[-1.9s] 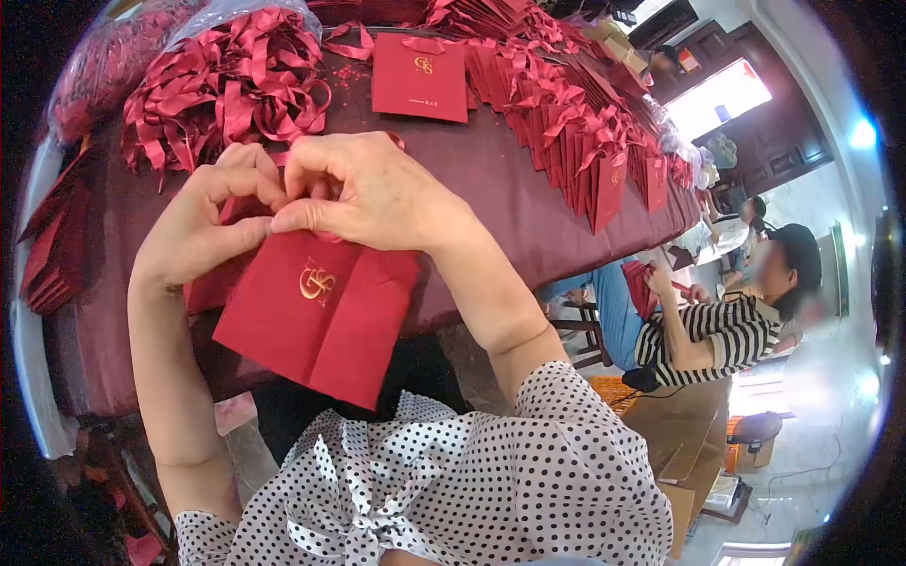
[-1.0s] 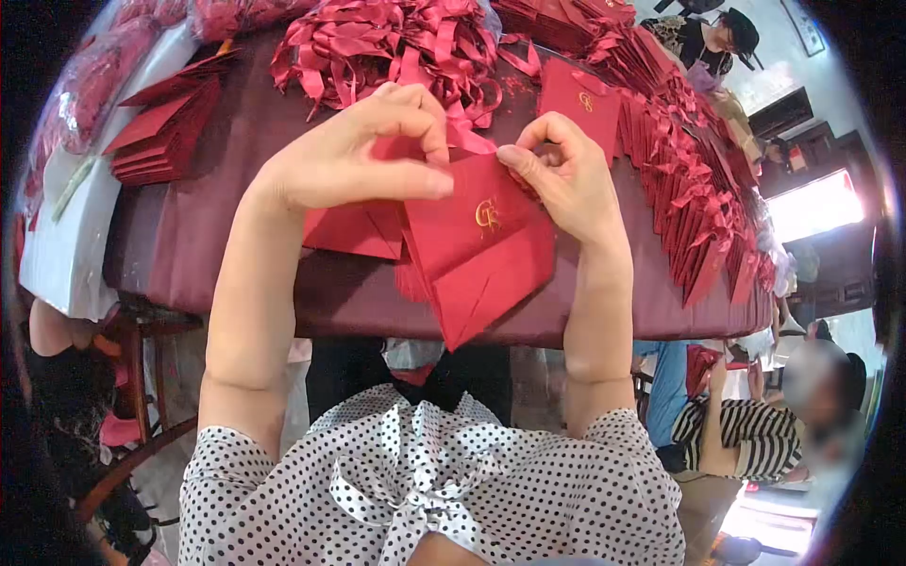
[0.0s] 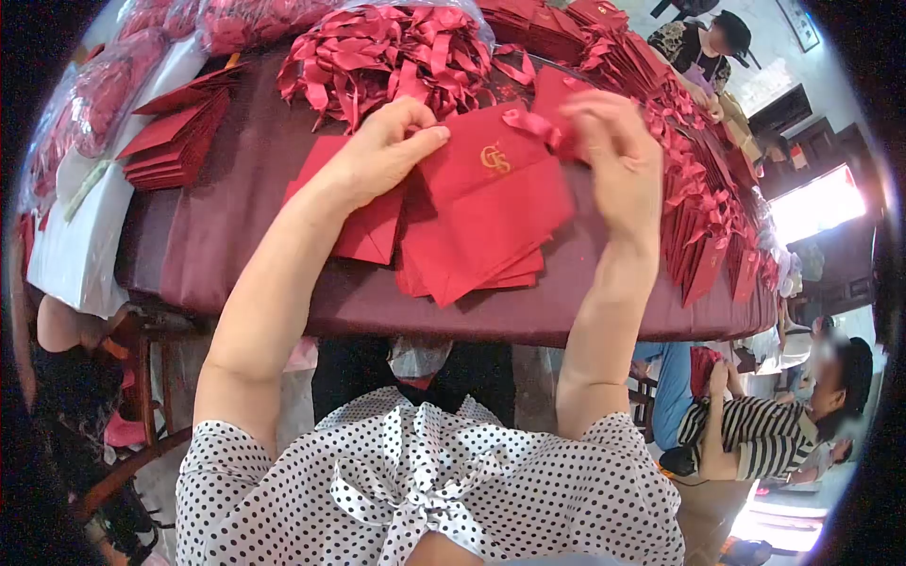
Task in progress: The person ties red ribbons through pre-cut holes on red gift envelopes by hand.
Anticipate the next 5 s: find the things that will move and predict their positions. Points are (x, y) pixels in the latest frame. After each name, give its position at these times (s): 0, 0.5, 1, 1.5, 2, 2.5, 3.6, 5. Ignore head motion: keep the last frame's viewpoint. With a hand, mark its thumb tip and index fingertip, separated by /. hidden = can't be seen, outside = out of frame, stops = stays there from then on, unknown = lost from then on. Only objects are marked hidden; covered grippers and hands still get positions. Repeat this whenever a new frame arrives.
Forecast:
red paper gift bag with gold logo: (493, 187) (477, 193) (483, 206) (483, 232) (486, 246) (507, 215) (518, 85) (452, 247)
red satin ribbon: (545, 130) (498, 148) (471, 136) (563, 167) (522, 156) (466, 144) (495, 14) hidden
left hand: (446, 131)/(433, 137) (441, 119)/(453, 117) (450, 124)/(452, 121) (449, 139)/(454, 135) (449, 162)/(451, 164) (422, 138)/(408, 143) (252, 57)/outside (444, 178)/(429, 168)
right hand: (584, 112)/(570, 104) (488, 123)/(477, 103) (476, 145)/(479, 138) (471, 159)/(481, 152) (465, 188)/(478, 167) (498, 202)/(529, 178) (604, 116)/(616, 81) (502, 120)/(501, 118)

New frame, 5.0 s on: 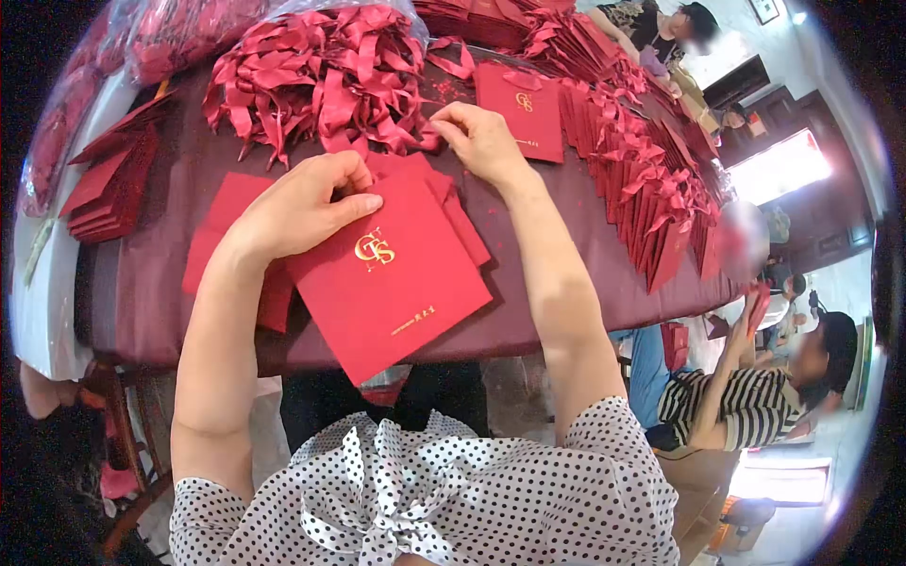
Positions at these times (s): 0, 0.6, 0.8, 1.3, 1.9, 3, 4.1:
red paper gift bag with gold logo: (389, 276) (390, 244) (393, 251) (384, 250) (394, 259) (386, 270) (401, 270)
red satin ribbon: (428, 134) (512, 81) (573, 181) (400, 160) (395, 158) (500, 194) (521, 187)
left hand: (373, 201)/(356, 192) (356, 169)/(338, 168) (367, 171)/(352, 170) (365, 169)/(374, 159) (379, 180)/(377, 172) (368, 183)/(368, 175) (376, 186)/(386, 172)
right hand: (437, 123)/(436, 121) (635, 66)/(610, 44) (652, 103)/(634, 62) (418, 169)/(410, 157) (409, 181)/(411, 173) (390, 185)/(391, 177) (397, 189)/(408, 162)

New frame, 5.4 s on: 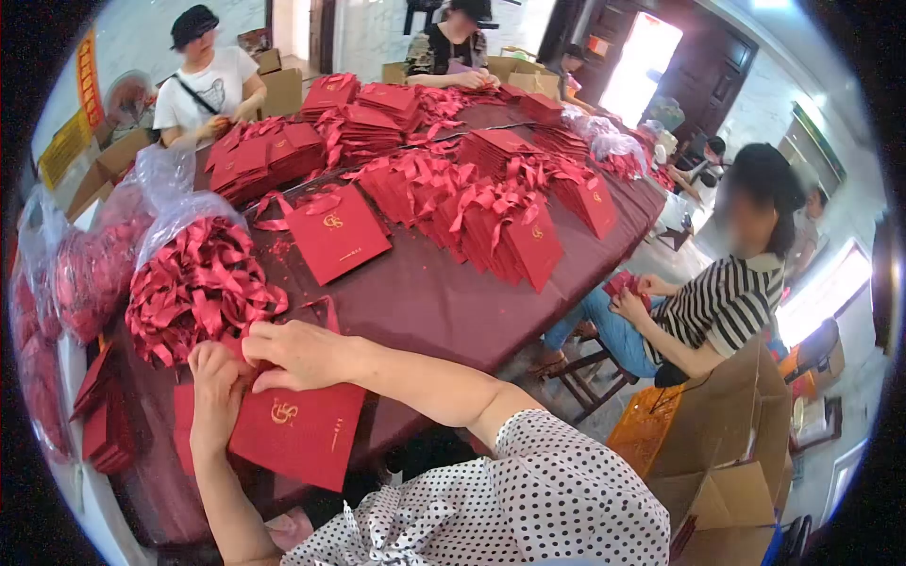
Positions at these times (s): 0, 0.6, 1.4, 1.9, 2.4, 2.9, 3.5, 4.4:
red paper gift bag with gold logo: (297, 427) (280, 420) (274, 389) (278, 395) (289, 398) (282, 408) (277, 405) (272, 415)
red satin ribbon: (326, 308) (235, 349) (275, 317) (283, 299) (244, 351) (259, 345) (232, 354) hidden
left hand: (246, 379)/(245, 373) (193, 355)/(192, 348) (221, 361)/(218, 374) (230, 358)/(219, 373) (229, 355)/(241, 370) (221, 360)/(239, 371) (215, 348)/(236, 358) (221, 358)/(222, 366)
right hand: (265, 391)/(263, 360) (256, 372)/(261, 348) (317, 303)/(304, 287) (413, 204)/(317, 211) (253, 356)/(251, 352) (269, 350)/(261, 351) (236, 368)/(246, 365) (227, 387)/(233, 379)

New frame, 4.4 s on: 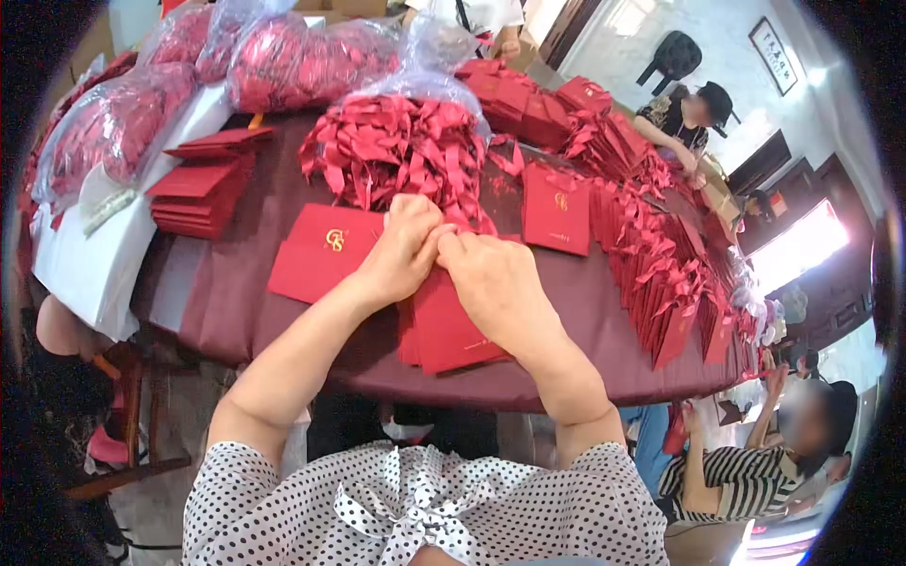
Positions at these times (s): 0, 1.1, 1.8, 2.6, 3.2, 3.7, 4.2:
red paper gift bag with gold logo: (460, 311) (447, 336) (448, 342) (422, 392) (426, 379) (473, 377) (540, 244)
red satin ribbon: hidden (488, 267) (487, 271) (455, 355) (479, 337) (466, 284) (539, 186)
left hand: (449, 229)/(437, 235) (452, 323)/(453, 311) (466, 336)/(459, 321) (461, 352)/(447, 358) (467, 319)/(459, 320) (406, 211)/(417, 224) (406, 208)/(394, 206)
right hand: (444, 256)/(456, 255) (457, 324)/(486, 317) (457, 341)/(484, 316) (510, 390)/(484, 373) (491, 401)/(503, 372) (502, 381)/(526, 339) (535, 193)/(551, 179)

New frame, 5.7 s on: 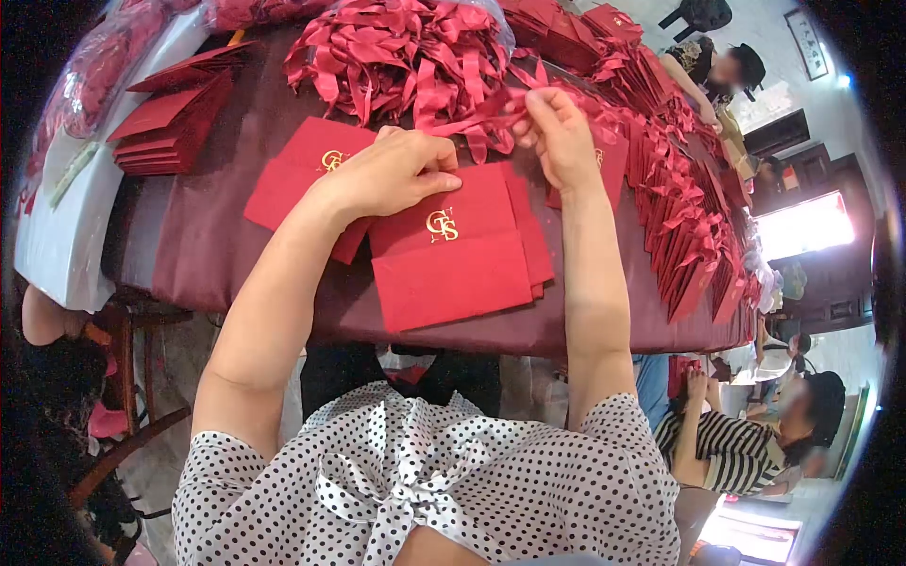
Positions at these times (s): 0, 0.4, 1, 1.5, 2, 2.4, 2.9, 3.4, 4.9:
red paper gift bag with gold logo: (447, 248) (424, 256) (448, 221) (451, 227) (451, 228) (458, 227) (451, 242) (460, 242) (474, 273)
red satin ribbon: (481, 116) (504, 165) (540, 111) (468, 152) (471, 155) (472, 150) (533, 157) (470, 149) (488, 157)
left hand: (455, 186)/(444, 174) (454, 202)/(438, 183) (448, 149)/(445, 133) (440, 152)/(453, 135) (449, 148)/(451, 120) (448, 152)/(451, 141) (443, 160)/(444, 151) (451, 163)/(454, 153) (468, 203)/(467, 184)
right hand: (533, 94)/(527, 97) (536, 145)/(540, 145) (544, 131)/(551, 130) (479, 150)/(484, 146) (473, 159)/(485, 156) (489, 151)/(499, 148) (483, 170)/(484, 169) (470, 169)/(479, 145) (481, 215)/(488, 196)

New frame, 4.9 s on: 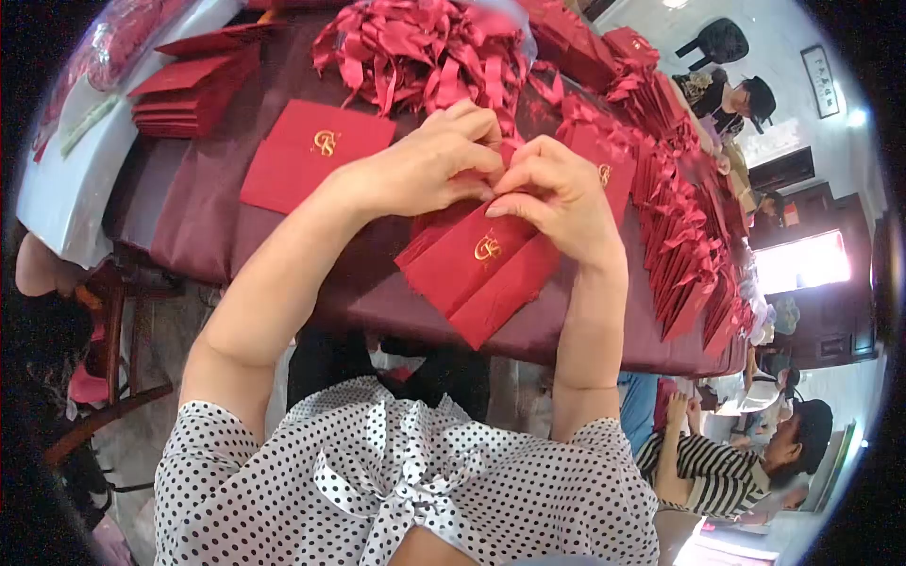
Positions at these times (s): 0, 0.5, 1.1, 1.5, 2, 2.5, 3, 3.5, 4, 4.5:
red paper gift bag with gold logo: (481, 266) (483, 235) (501, 223) (499, 183) (488, 181) (496, 195) (495, 216) (492, 233) (488, 229) (484, 244)
red satin ribbon: (507, 153) (500, 126) (522, 133) (547, 121) (601, 137) (584, 159) (510, 130) (510, 152) (518, 179) (504, 177)
left hand: (483, 196)/(484, 177) (464, 81)/(473, 87) (491, 155)/(479, 158) (478, 112)/(470, 126) (456, 110)/(441, 113) (474, 129)/(451, 121) (489, 134)/(495, 143) (490, 135)/(490, 147) (498, 143)/(485, 150) (496, 148)/(479, 169)
right hand: (495, 208)/(504, 190) (525, 173)/(537, 169) (531, 151)/(537, 133) (563, 138)/(569, 126) (705, 179)/(695, 164) (637, 150)/(642, 146) (521, 133)/(527, 127) (508, 173)/(517, 160) (506, 182)/(517, 175) (490, 196)/(510, 176)

